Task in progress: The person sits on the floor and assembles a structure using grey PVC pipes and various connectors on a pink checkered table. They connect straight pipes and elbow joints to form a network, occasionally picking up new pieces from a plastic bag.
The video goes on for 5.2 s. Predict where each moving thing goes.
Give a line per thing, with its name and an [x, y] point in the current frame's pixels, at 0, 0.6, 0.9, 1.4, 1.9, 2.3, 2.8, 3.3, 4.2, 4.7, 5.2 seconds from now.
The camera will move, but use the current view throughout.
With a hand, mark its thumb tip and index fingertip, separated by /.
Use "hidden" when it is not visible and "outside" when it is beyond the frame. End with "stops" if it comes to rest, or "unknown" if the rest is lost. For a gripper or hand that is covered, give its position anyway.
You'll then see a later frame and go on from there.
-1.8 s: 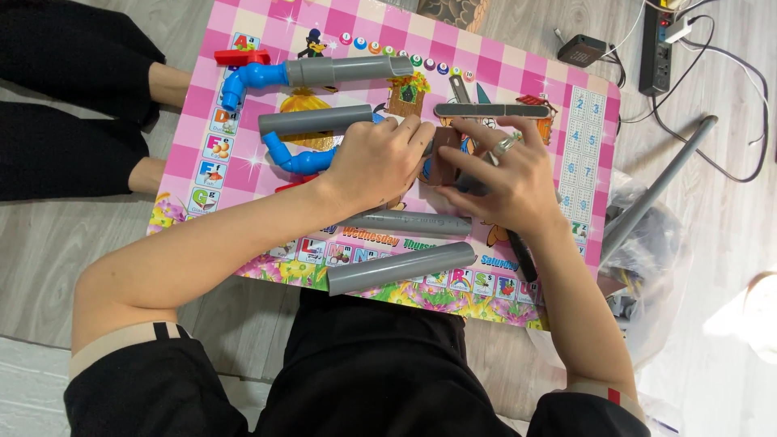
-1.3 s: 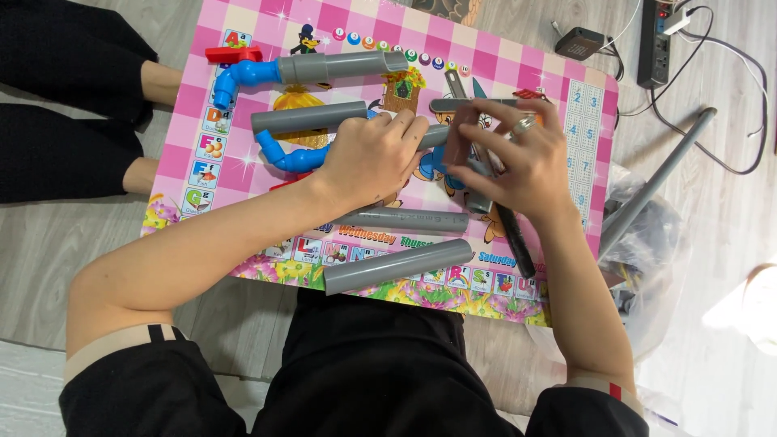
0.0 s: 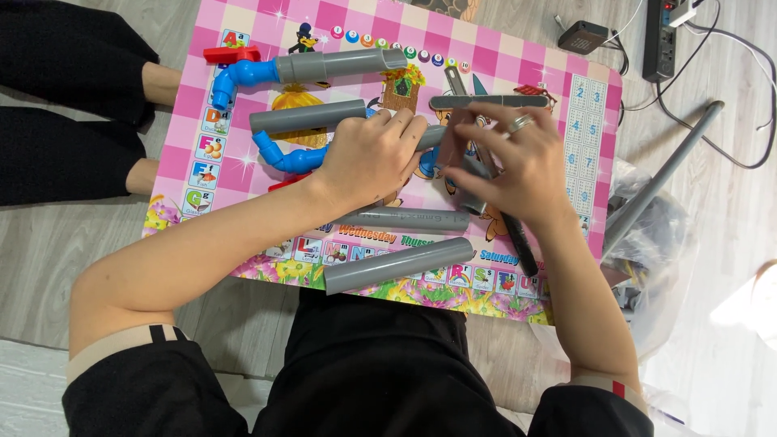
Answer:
brown sandpaper piece: [453, 141] [443, 148] [445, 150] [438, 155] [453, 143] [444, 149] [446, 144] [450, 143] [436, 156] [444, 143] [423, 164]
left hand: [419, 145]/[418, 123] [418, 140]/[417, 122] [416, 137]/[417, 125] [414, 136]/[416, 125] [413, 137]/[416, 121] [417, 137]/[421, 119] [414, 133]/[420, 120] [412, 126]/[414, 124] [411, 122]/[434, 103] [408, 117]/[444, 93] [406, 121]/[447, 92]
right hand: [440, 164]/[457, 130] [436, 173]/[449, 137] [437, 172]/[453, 137] [428, 176]/[442, 142] [437, 166]/[457, 131] [432, 170]/[447, 135] [433, 170]/[450, 137] [434, 168]/[452, 134] [424, 179]/[436, 146] [430, 172]/[441, 138] [416, 179]/[425, 150]

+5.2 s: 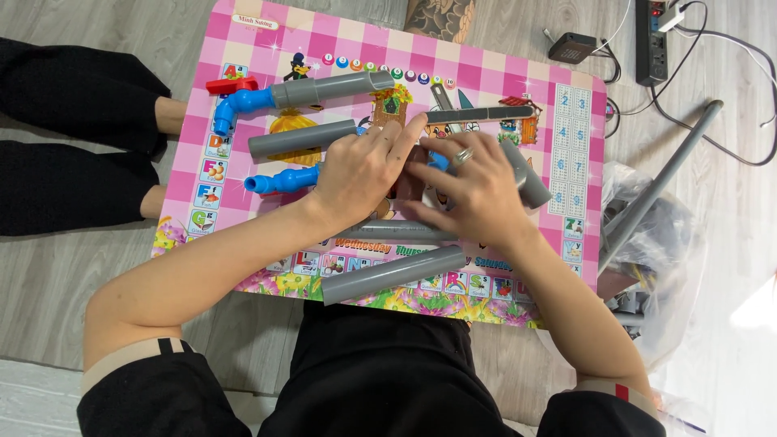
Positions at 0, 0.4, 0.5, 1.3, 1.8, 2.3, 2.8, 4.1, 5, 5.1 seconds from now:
brown sandpaper piece: [412, 176] [411, 177] [439, 148] [428, 157] [411, 178] [434, 157] [410, 178] [416, 175] [421, 169] [429, 158]
right hand: [406, 190]/[412, 163] [401, 195]/[406, 166] [426, 176]/[432, 143] [418, 180]/[425, 151] [405, 193]/[412, 164] [418, 182]/[427, 150] [404, 190]/[411, 157] [407, 185]/[413, 151] [412, 187]/[420, 151] [415, 183]/[423, 147]

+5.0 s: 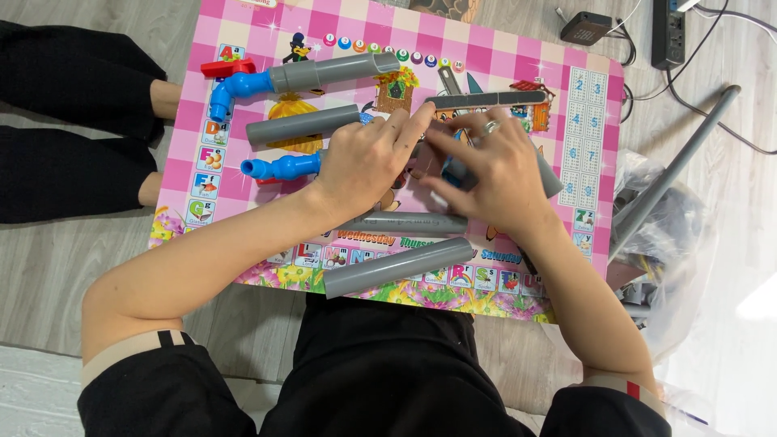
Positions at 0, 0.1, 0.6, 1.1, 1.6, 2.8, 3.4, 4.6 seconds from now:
brown sandpaper piece: [427, 158] [436, 146] [418, 173] [422, 167] [435, 149] [437, 140] [438, 143] [454, 130]
left hand: [404, 128]/[436, 97] [403, 127]/[436, 97] [406, 129]/[436, 98] [403, 129]/[437, 95] [402, 130]/[427, 105] [413, 125]/[415, 114] [412, 134]/[417, 121] [405, 132]/[407, 130]
right hand: [418, 177]/[427, 139] [421, 173]/[430, 135] [409, 187]/[419, 150] [413, 186]/[423, 148] [422, 173]/[430, 131] [433, 164]/[430, 127] [435, 165]/[434, 129] [440, 156]/[447, 117]

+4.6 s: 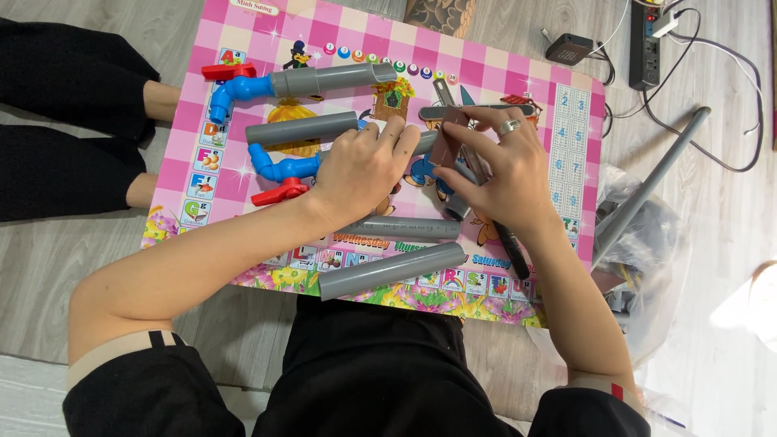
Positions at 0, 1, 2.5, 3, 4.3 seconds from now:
brown sandpaper piece: [447, 141] [478, 149] [428, 155] [438, 147] [435, 149]
right hand: [432, 166]/[440, 128] [453, 151]/[485, 104] [418, 177]/[433, 141] [422, 167]/[440, 132] [422, 167]/[439, 136]

